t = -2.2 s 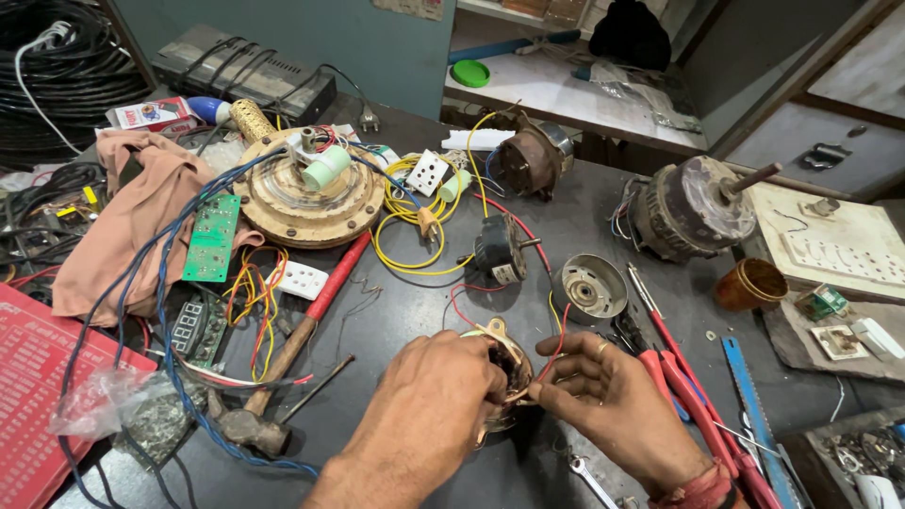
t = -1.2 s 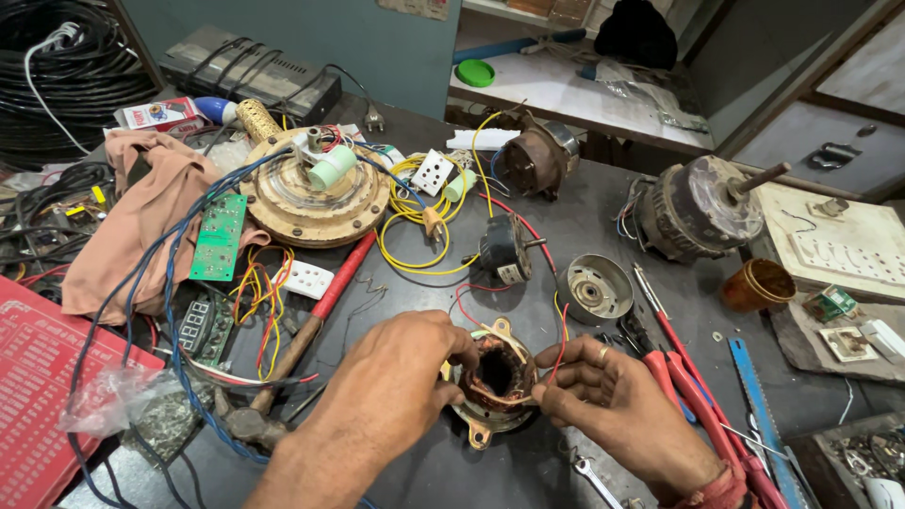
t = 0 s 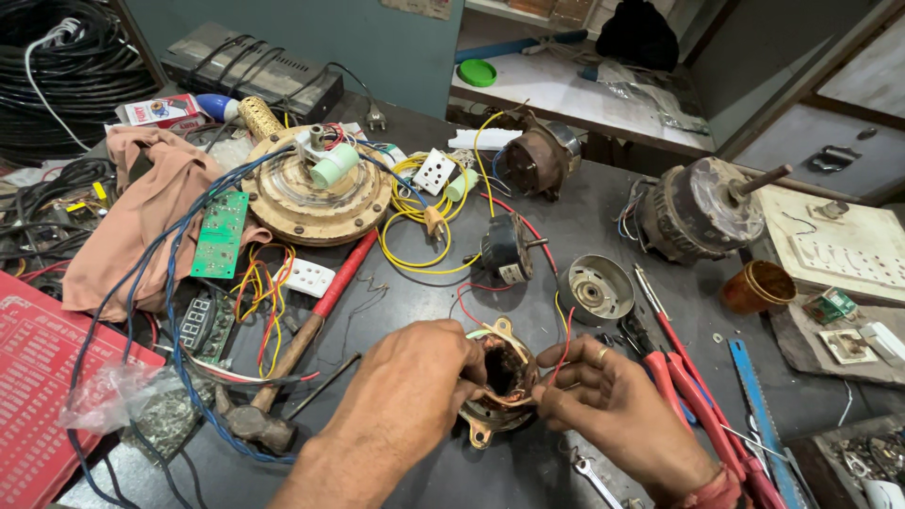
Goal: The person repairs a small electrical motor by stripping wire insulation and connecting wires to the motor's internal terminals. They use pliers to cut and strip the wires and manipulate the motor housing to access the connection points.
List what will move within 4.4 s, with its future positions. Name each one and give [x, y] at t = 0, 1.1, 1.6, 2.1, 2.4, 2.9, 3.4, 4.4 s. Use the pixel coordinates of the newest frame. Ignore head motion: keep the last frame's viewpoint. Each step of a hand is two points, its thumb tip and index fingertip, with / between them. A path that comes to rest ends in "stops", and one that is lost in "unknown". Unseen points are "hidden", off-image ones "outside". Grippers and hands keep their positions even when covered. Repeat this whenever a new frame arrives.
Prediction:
left hand: [466, 395]/[474, 372] [467, 385]/[471, 374] [486, 411]/[479, 378] [496, 401]/[492, 384] [493, 404]/[490, 384] [494, 397]/[494, 377] [503, 406]/[492, 382] [501, 409]/[492, 392]
right hand: [542, 395]/[537, 368] [527, 403]/[529, 357] [525, 401]/[530, 356] [525, 393]/[539, 350] [523, 400]/[528, 348] [522, 393]/[545, 370] [532, 384]/[547, 346] [526, 368]/[530, 354]

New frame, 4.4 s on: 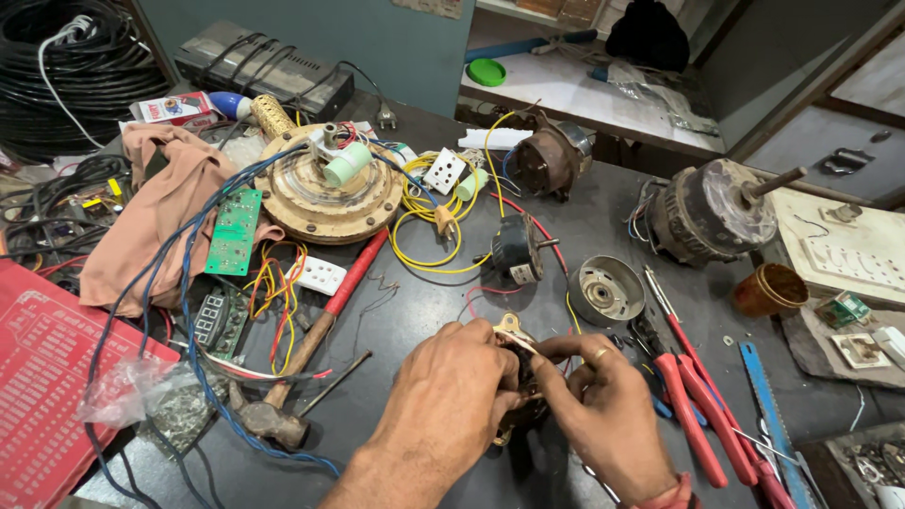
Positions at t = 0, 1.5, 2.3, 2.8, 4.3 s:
left hand: [513, 408]/[504, 391] [508, 405]/[510, 382] [504, 388]/[509, 371] [501, 395]/[498, 379] [513, 408]/[541, 385]
right hand: [538, 368]/[541, 354] [547, 350]/[544, 322] [527, 433]/[510, 406] [503, 438]/[501, 413] [560, 373]/[555, 385]

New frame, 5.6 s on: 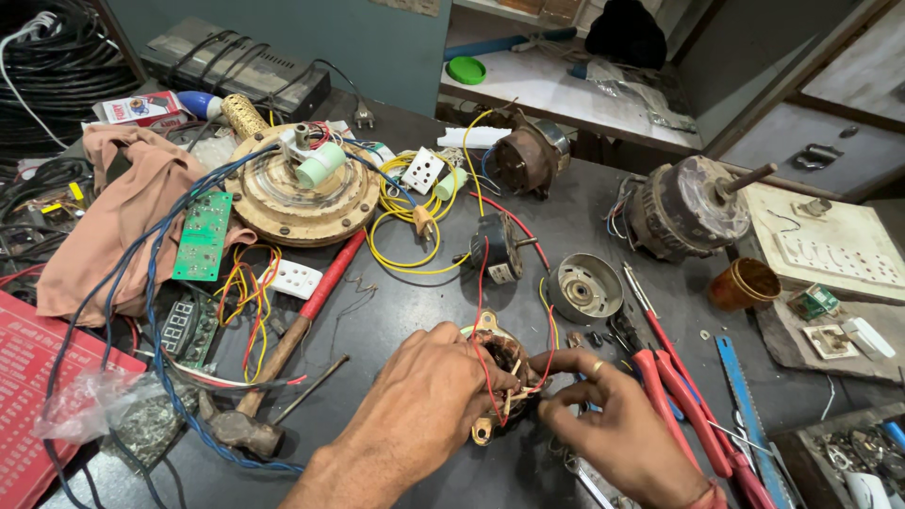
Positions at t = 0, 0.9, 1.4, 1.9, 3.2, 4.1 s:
left hand: [487, 409]/[521, 387] [487, 407]/[519, 391] [490, 410]/[509, 395] [496, 411]/[516, 390] [496, 412]/[500, 399] [494, 411]/[506, 394]
right hand: [543, 412]/[533, 365] [534, 394]/[545, 366] [551, 392]/[547, 367] [539, 378]/[533, 369] [550, 370]/[559, 368] [568, 369]/[567, 365]

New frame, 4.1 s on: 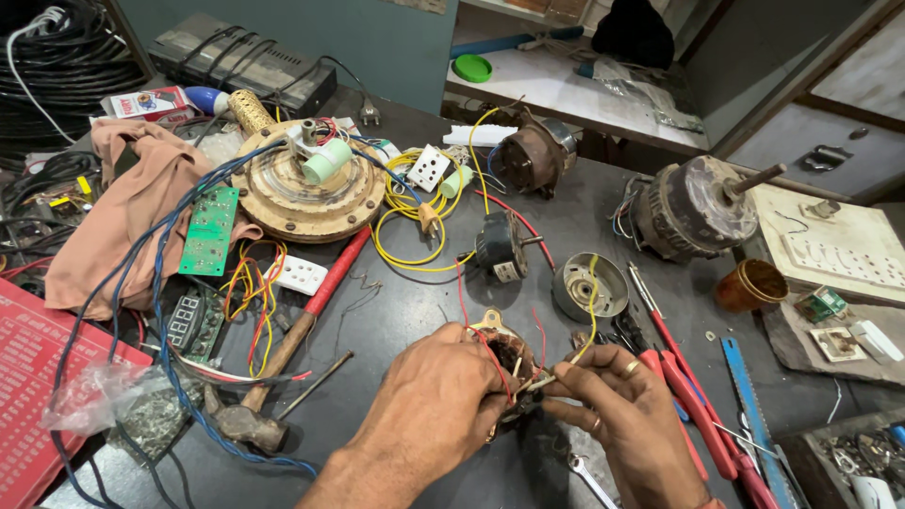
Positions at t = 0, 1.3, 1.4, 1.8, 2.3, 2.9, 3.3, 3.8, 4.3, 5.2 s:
left hand: [499, 410]/[511, 393] [491, 414]/[496, 391] [496, 424]/[497, 389] [489, 403]/[479, 388] [473, 382]/[452, 374] [469, 396]/[460, 342] [480, 338]/[400, 196] [500, 407]/[496, 389] [494, 401]/[498, 385] [493, 405]/[500, 382]
right hand: [573, 369]/[571, 365] [519, 420]/[512, 394] [520, 418]/[510, 391] [515, 417]/[507, 394] [511, 416]/[503, 372] [510, 412]/[505, 380] [512, 410]/[506, 386] [509, 406]/[502, 381] [521, 406]/[511, 382] [555, 397]/[548, 377]

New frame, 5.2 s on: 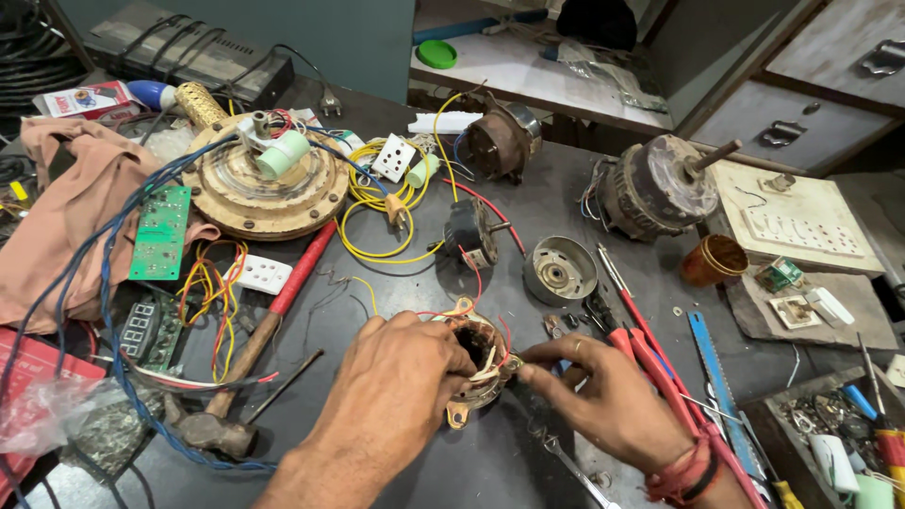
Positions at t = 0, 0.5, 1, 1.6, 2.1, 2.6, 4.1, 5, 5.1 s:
right hand: [527, 379]/[521, 359] [532, 390]/[532, 384] [549, 447]/[541, 435] [506, 356]/[495, 349] [517, 345]/[503, 324] [493, 372]/[482, 348] [514, 376]/[502, 358] [495, 395]/[481, 378] [492, 394]/[479, 377]

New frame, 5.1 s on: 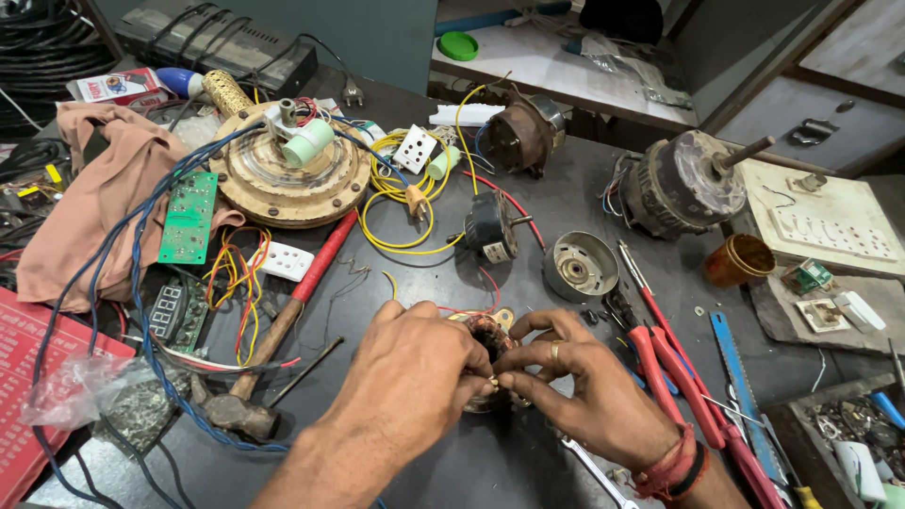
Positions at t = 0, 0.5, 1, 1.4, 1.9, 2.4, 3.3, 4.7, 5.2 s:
right hand: [510, 386]/[497, 369] [541, 378]/[551, 381] [545, 416]/[540, 414] [550, 363]/[534, 349] [523, 357]/[512, 332] [517, 348]/[502, 333] [541, 335]/[529, 323] [537, 423]/[535, 418] [532, 414]/[552, 419]

